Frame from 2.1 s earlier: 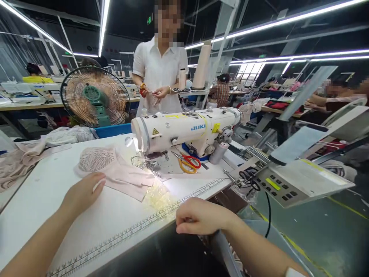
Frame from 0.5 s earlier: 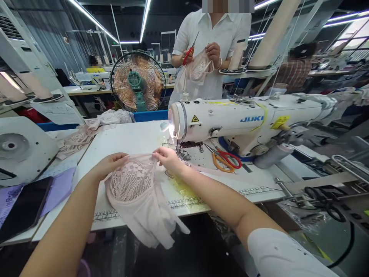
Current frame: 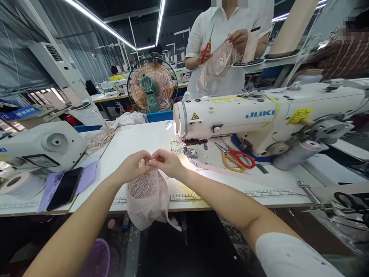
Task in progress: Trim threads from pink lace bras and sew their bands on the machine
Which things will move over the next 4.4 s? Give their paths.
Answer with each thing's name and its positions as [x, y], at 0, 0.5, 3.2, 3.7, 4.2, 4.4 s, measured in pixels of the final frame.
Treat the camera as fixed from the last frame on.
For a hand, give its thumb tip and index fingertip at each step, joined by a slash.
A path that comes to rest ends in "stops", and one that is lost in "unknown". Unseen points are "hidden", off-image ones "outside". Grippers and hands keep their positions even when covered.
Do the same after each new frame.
pink lace bra: [148, 194] [151, 193] hidden hidden [159, 201] [163, 207]
small flat gray blade: [262, 168] [262, 168] [262, 168] [262, 168] [259, 162] [258, 163]
red-handled scissors: [239, 156] [239, 156] [230, 148] [216, 153] stops
yellow-handled scissors: [231, 161] [231, 161] [226, 154] [208, 155] stops
left hand: [154, 166]/[151, 162] [140, 156]/[135, 158] unknown
right hand: [148, 163]/[152, 162] [147, 181]/[149, 171] [224, 150]/[227, 146] [231, 150]/[234, 147] [259, 162]/[264, 161] [248, 164]/[250, 167]

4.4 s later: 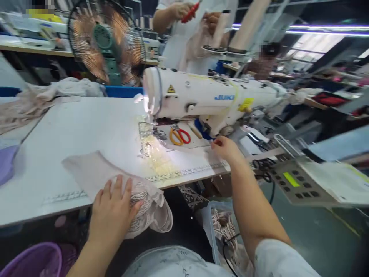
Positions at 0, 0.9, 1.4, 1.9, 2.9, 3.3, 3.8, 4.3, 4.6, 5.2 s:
pink lace bra: [127, 196] [114, 213] [116, 205] [116, 206] [116, 207] [116, 209] [100, 197] [122, 204] [123, 205] [121, 204]
small flat gray blade: [212, 142] [96, 196] [71, 159] [70, 161] [73, 165] [80, 171] [69, 184] [88, 173] [85, 167] [95, 169]
left hand: [135, 199]/[128, 181] [103, 190]/[107, 178] [101, 191]/[104, 170] [102, 189]/[104, 172] [100, 188]/[105, 173] [100, 188]/[106, 173] [96, 187]/[104, 172] [101, 191]/[102, 173] [102, 196]/[106, 174] [101, 197]/[108, 174]
right hand: [205, 144]/[205, 146] [117, 202]/[116, 204] [103, 162]/[105, 166] [104, 165]/[105, 168] [107, 168]/[109, 172] [114, 172]/[117, 178] [101, 189]/[103, 194] [116, 172]/[117, 177] [106, 169]/[109, 172] [118, 174]/[116, 177]

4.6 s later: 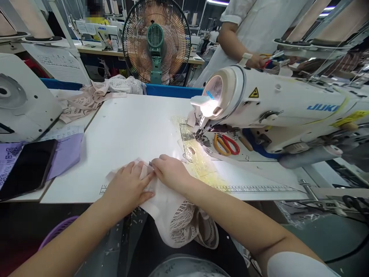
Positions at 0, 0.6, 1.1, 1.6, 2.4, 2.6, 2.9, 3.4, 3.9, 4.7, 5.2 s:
small flat gray blade: [152, 164] [157, 168] [175, 176] [158, 168] [161, 171] [165, 174] [164, 173] [175, 178] [172, 177] [170, 179] [187, 187]
left hand: [149, 191]/[153, 171] [148, 192]/[155, 171] [154, 190]/[154, 174] [161, 206]/[166, 181] [159, 208]/[167, 182] [159, 207]/[166, 183] [158, 207]/[165, 181] [159, 206]/[167, 182] [159, 205]/[168, 182] [170, 208]/[177, 190] [170, 207]/[177, 189]
right hand: [155, 166]/[155, 169] [165, 174]/[161, 176] [178, 177]/[180, 184] [164, 172]/[164, 176] [168, 178]/[166, 180] [172, 180]/[170, 182] [171, 179]/[168, 182] [185, 184]/[182, 188] [181, 185]/[178, 188] [178, 184]/[176, 186] [199, 197]/[195, 200]

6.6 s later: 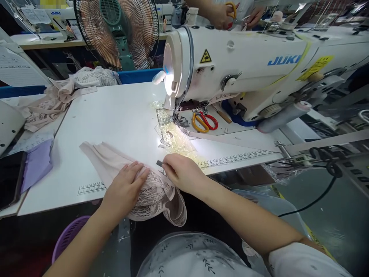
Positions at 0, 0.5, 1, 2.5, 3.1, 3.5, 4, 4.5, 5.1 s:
pink lace bra: [144, 187] [144, 187] [143, 188] [131, 182] stops
small flat gray blade: [160, 163] [149, 164] [148, 164] [137, 158] [135, 160] [139, 160] [136, 160] [151, 161] [143, 163]
left hand: [137, 182]/[148, 170] [138, 182]/[148, 170] [139, 181]/[148, 171] [144, 189]/[143, 168] [144, 195]/[142, 172] [143, 196]/[144, 171] [144, 197]/[142, 175] [143, 196]/[148, 172] [143, 196]/[147, 171]
right hand: [164, 166]/[164, 171] [156, 169]/[155, 173] [156, 169]/[155, 173] [143, 160]/[144, 163] [145, 166]/[142, 167] [150, 166]/[147, 168] [145, 169]/[143, 169] [157, 165]/[158, 169] [152, 170]/[149, 171]

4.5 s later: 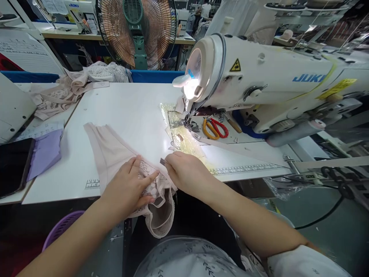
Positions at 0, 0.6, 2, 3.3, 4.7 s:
pink lace bra: [140, 178] [139, 180] [130, 181] stops
small flat gray blade: [163, 162] [153, 163] [155, 166] [163, 175] [167, 173]
left hand: [150, 197]/[157, 172] [150, 196]/[156, 171] [155, 202]/[164, 179] [154, 204]/[165, 182] [153, 205]/[166, 186]
right hand: [168, 166]/[168, 170] [161, 170]/[158, 171] [159, 170]/[156, 170] [170, 181]/[167, 181] [172, 176]/[168, 176]

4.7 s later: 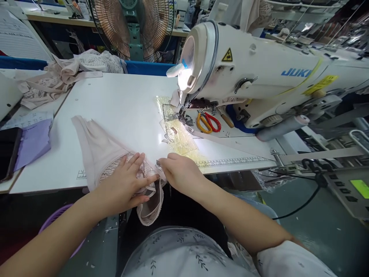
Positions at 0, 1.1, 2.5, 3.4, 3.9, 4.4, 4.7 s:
pink lace bra: [121, 169] [120, 168] [121, 176] [139, 177] [142, 175] [141, 178] [145, 175]
small flat gray blade: [158, 162] [227, 131] [229, 133] stops
left hand: [145, 194]/[158, 176] [144, 187]/[157, 175] [144, 197]/[155, 179] [144, 177]/[144, 165] [150, 176]/[148, 160] [150, 176]/[148, 163] [153, 176]/[152, 158]
right hand: [163, 167]/[160, 167] [229, 131]/[229, 131] [151, 170]/[148, 169] [154, 161]/[154, 161] [159, 151]/[156, 151] [148, 156]/[148, 159] [155, 146]/[151, 148]

